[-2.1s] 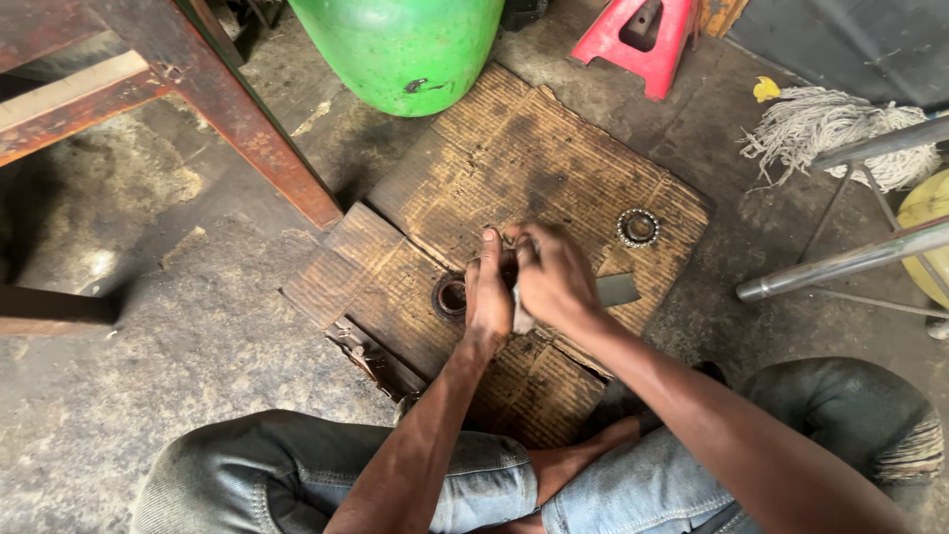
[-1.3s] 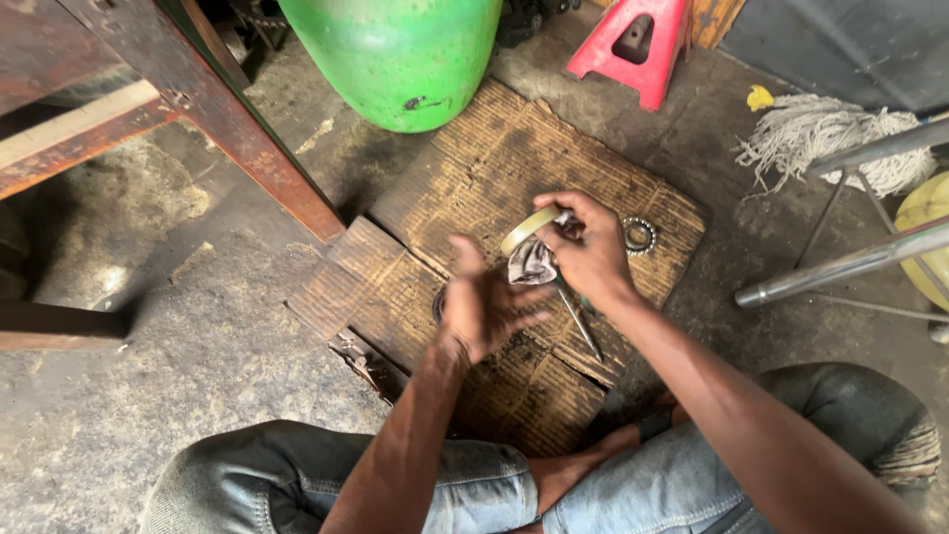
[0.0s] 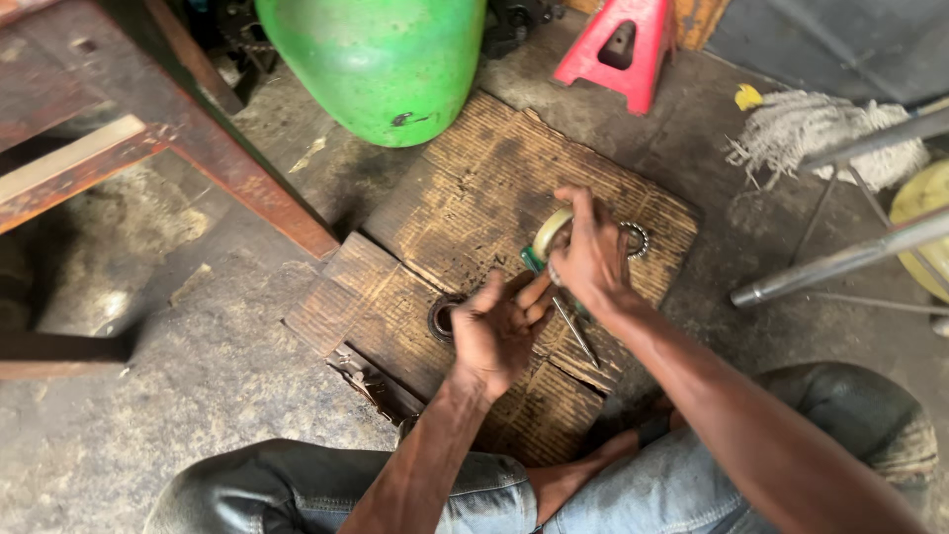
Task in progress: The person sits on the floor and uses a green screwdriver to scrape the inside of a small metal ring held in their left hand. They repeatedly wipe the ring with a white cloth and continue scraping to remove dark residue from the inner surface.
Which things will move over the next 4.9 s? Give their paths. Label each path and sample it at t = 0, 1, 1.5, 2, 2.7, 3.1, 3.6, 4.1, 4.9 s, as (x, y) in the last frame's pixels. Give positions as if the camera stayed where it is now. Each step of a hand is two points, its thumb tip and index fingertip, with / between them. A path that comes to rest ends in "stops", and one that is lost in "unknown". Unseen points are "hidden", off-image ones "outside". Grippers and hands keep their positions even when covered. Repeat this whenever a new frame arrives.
brass-colored metal ring: (555, 236) (491, 270) (527, 245) (551, 249) (505, 279) (525, 295) (550, 315) (540, 305) (526, 291)
stained white cloth: (558, 267) (501, 277) (531, 280) (567, 223) (531, 249) (501, 279) (544, 248) (519, 255) (537, 290)
left hand: (493, 265)/(532, 273) (491, 280)/(550, 271) (519, 290)/(553, 285) (473, 303)/(489, 265) (516, 303)/(513, 271) (512, 309)/(510, 270) (550, 352)/(550, 297) (535, 334)/(532, 277) (535, 329)/(520, 254)
right hand: (564, 241)/(569, 192) (500, 278)/(512, 235) (527, 252)/(541, 202) (561, 238)/(560, 199) (527, 256)/(517, 238) (505, 292)/(485, 260) (544, 248)/(535, 232) (522, 262)/(506, 227) (521, 235)/(526, 226)

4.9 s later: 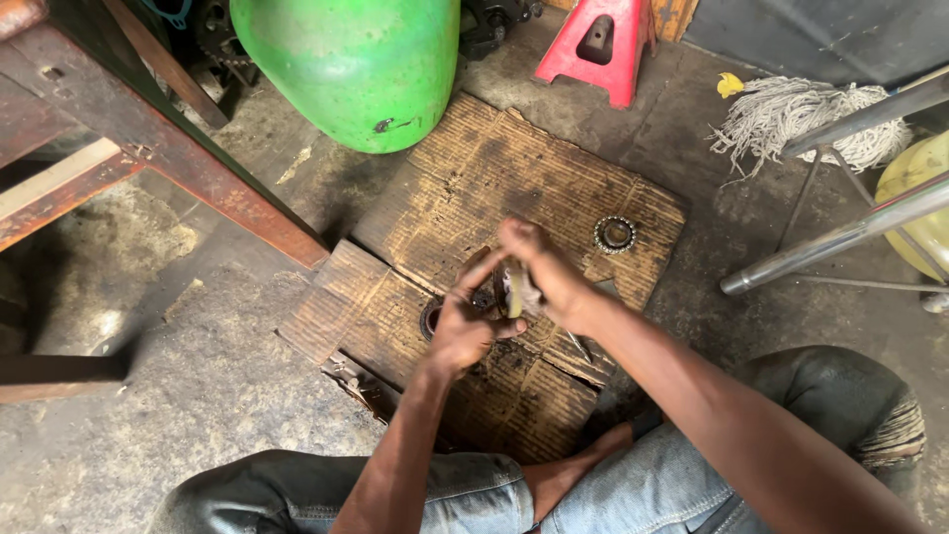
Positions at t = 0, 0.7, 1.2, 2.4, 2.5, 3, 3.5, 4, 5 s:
brass-colored metal ring: (515, 291) (499, 277) hidden hidden hidden (496, 286) (547, 322) (503, 299) (520, 320)
stained white cloth: (526, 289) (536, 237) (515, 285) (495, 290) (488, 289) (496, 257) (500, 260) (504, 264) (497, 240)
left hand: (525, 328)/(507, 254) (521, 317)/(493, 247) (541, 344)/(531, 277) (533, 319)/(471, 232) (533, 328)/(502, 254) (538, 324)/(496, 260) (581, 365)/(540, 280) (468, 260)/(520, 275) (499, 285)/(536, 295)
right hand: (507, 235)/(512, 226) (554, 211)/(540, 186) (524, 260)/(499, 236) (506, 252)/(497, 238) (501, 256)/(489, 240) (513, 236)/(501, 205) (550, 247)/(533, 214) (531, 230)/(511, 195) (505, 244)/(506, 235)

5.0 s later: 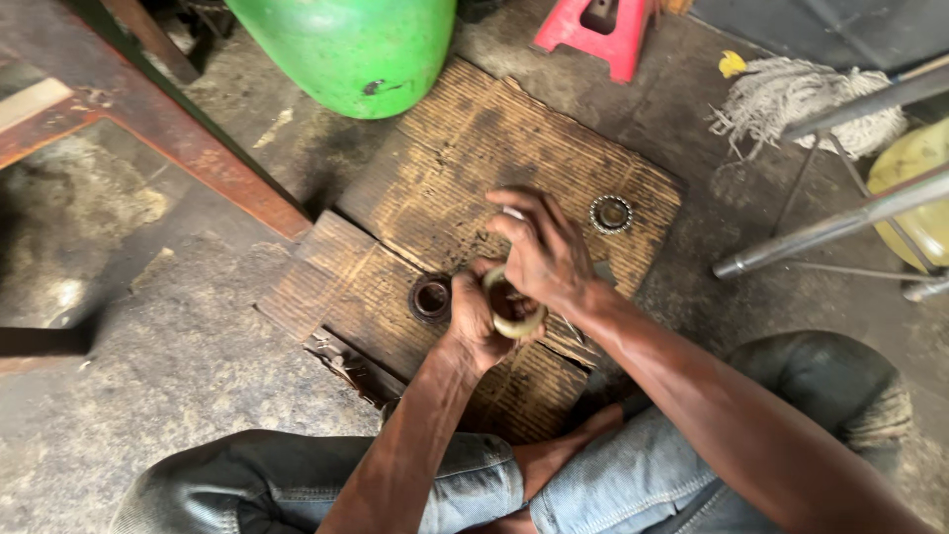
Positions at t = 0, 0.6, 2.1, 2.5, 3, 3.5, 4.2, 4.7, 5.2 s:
brass-colored metal ring: (513, 303) (483, 276) (466, 278) (458, 278) (436, 263) (435, 266) (511, 296) (520, 331) (530, 371)
stained white cloth: (513, 215) (531, 243) (580, 267) (549, 361) (549, 361) (549, 361) (532, 296) (537, 271) (513, 312)
green-handled screwdriver: (571, 326) (571, 326) (571, 326) (571, 326) (571, 326) (524, 289) (570, 207) (552, 198) (635, 162)
left hand: (493, 266)/(531, 277) (445, 240)/(497, 243) (431, 228)/(499, 232) (433, 246)/(482, 248) (404, 234)/(453, 229) (403, 231)/(449, 230) (513, 325)/(504, 291) (532, 295)/(533, 278) (551, 314)/(555, 347)
right hand: (502, 224)/(504, 214) (540, 210)/(553, 158) (562, 230)/(544, 203) (536, 311)/(525, 282) (576, 334)/(566, 325) (546, 283)/(553, 284) (554, 224)/(556, 218) (544, 231)/(541, 223) (601, 176)/(600, 177)

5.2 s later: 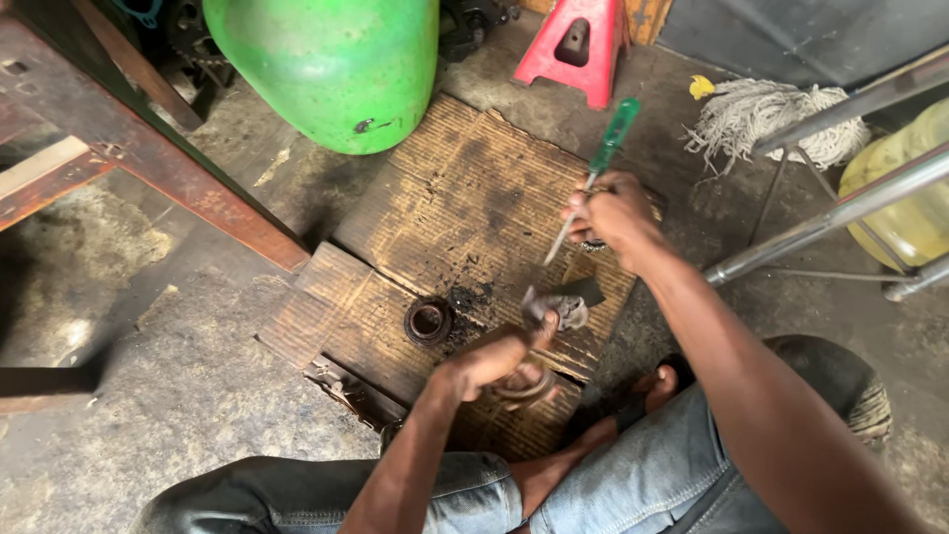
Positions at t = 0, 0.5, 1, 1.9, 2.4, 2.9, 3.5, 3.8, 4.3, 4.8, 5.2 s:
brass-colored metal ring: (522, 381) (459, 295) (464, 296) (445, 287) (447, 282) (447, 276) (456, 286) (458, 286) (458, 285) (444, 273) (459, 278)
green-handled screwdriver: (592, 179) (539, 213) (527, 250) (524, 276) (535, 324) (526, 325) (534, 301) (534, 288) (529, 302) (557, 266) (548, 264)
left hand: (538, 325)/(545, 357) (430, 264)/(469, 258) (433, 262)/(455, 262) (431, 267)/(449, 249) (437, 271)/(460, 252) (438, 267)/(458, 239) (456, 270)/(471, 252) (457, 273)/(474, 254) (454, 270)/(473, 252) (420, 250)/(445, 240) (440, 239)/(476, 254)
right hand: (579, 193)/(578, 194) (493, 238)/(515, 216) (475, 261)/(493, 259) (478, 293)/(503, 291) (478, 309)/(511, 314) (482, 313)/(512, 324) (484, 287)/(512, 297) (485, 279)/(515, 289) (479, 291)/(516, 300) (500, 274)/(527, 278) (500, 285)/(511, 283)

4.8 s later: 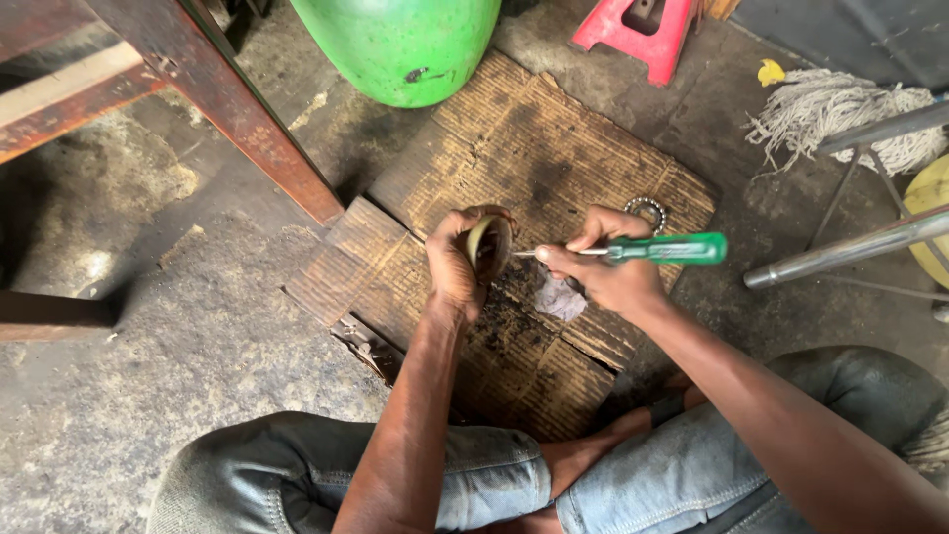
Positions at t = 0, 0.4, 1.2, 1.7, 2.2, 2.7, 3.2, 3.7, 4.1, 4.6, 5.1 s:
brass-colored metal ring: (489, 246) (503, 252) (506, 254) (509, 257) (510, 255) (510, 254) (507, 274) stops
green-handled screwdriver: (617, 251) (603, 248) (594, 270) (594, 277) (603, 263) (601, 259) (594, 268) (595, 276) (585, 260) (577, 280) (589, 252)
left hand: (468, 219)/(492, 211) (489, 210)/(523, 230) (508, 231)/(524, 243) (511, 231)/(529, 238) (510, 241)/(530, 241) (498, 231)/(527, 236) (491, 230)/(525, 248) (480, 229)/(524, 251) (473, 233)/(534, 225) (477, 240)/(535, 232) (482, 240)/(522, 250)
right hand: (550, 252)/(578, 260) (546, 265)/(558, 263) (536, 274)/(553, 281) (534, 272)/(553, 276) (537, 268)/(556, 274) (540, 263)/(559, 271) (546, 260)/(564, 268) (543, 260)/(565, 267) (519, 257)/(542, 267) (514, 277)/(546, 277) (519, 262)/(545, 265)

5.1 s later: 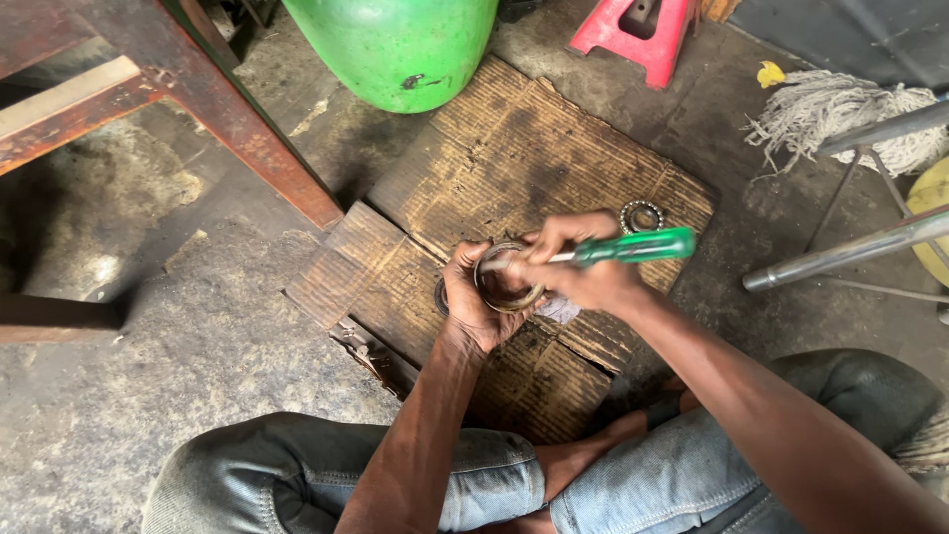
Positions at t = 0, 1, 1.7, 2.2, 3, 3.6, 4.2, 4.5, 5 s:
brass-colored metal ring: (509, 276) (507, 278) (510, 280) (516, 287) (513, 297) (494, 262) stops
green-handled screwdriver: (587, 254) (588, 258) (584, 263) (588, 243) (569, 260) (577, 292) (577, 310) (571, 318) (584, 309)
left hand: (481, 243)/(521, 252) (482, 241)/(529, 252) (488, 241)/(522, 254) (497, 247)/(555, 259) (510, 257)/(547, 283) (468, 240)/(494, 226) (450, 244)/(498, 232) stops
right hand: (518, 264)/(543, 267) (516, 269)/(547, 268) (522, 291)/(549, 285) (524, 272)/(547, 268) (529, 306)/(553, 292) (521, 278)/(556, 289) (537, 293)/(555, 299) (535, 300)/(553, 303) (543, 294)/(554, 297)

